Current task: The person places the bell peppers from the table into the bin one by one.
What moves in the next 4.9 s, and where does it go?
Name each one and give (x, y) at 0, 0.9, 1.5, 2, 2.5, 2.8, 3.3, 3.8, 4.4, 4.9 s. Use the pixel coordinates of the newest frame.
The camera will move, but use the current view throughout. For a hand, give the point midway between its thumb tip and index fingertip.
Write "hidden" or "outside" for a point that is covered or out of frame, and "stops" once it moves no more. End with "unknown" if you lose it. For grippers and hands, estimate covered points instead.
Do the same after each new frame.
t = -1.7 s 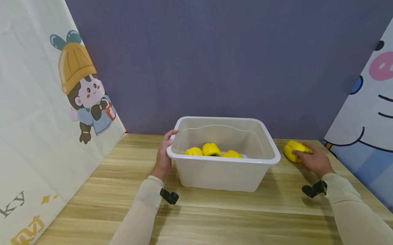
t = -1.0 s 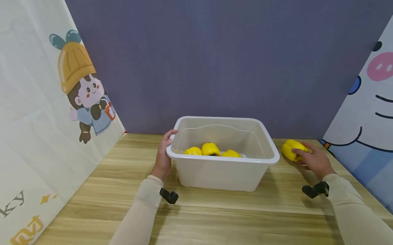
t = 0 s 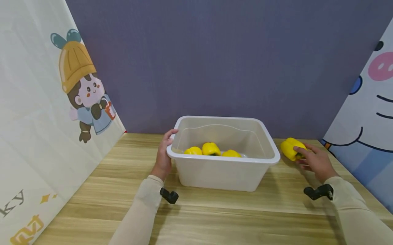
yellow bell pepper: (293, 149) (294, 146) (290, 144) (289, 140) (287, 138) (287, 135) (287, 132) (287, 127) (282, 123) (277, 121)
right hand: (305, 145) (305, 143) (303, 141) (303, 137) (299, 134) (299, 132) (300, 129) (301, 123) (297, 118) (292, 117)

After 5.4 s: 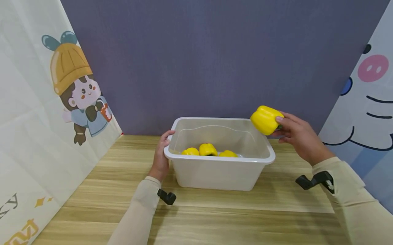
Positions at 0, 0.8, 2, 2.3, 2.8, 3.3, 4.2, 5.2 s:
yellow bell pepper: (266, 120) (259, 118) (218, 133) (216, 136) (220, 138) (202, 145) (202, 145) (209, 146)
right hand: (280, 115) (268, 115) (254, 118) (252, 119) (251, 119) (246, 121) (241, 123) (241, 125)

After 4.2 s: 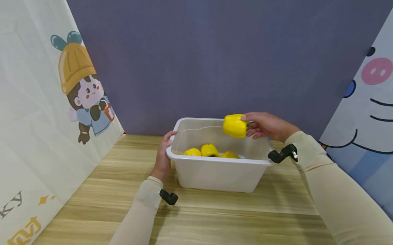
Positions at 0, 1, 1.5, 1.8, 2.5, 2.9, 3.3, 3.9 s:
yellow bell pepper: (235, 126) (239, 128) (237, 128) (221, 148) stops
right hand: (244, 119) (244, 121) (243, 120) (244, 119) (246, 119) (253, 117) (264, 118) (277, 124)

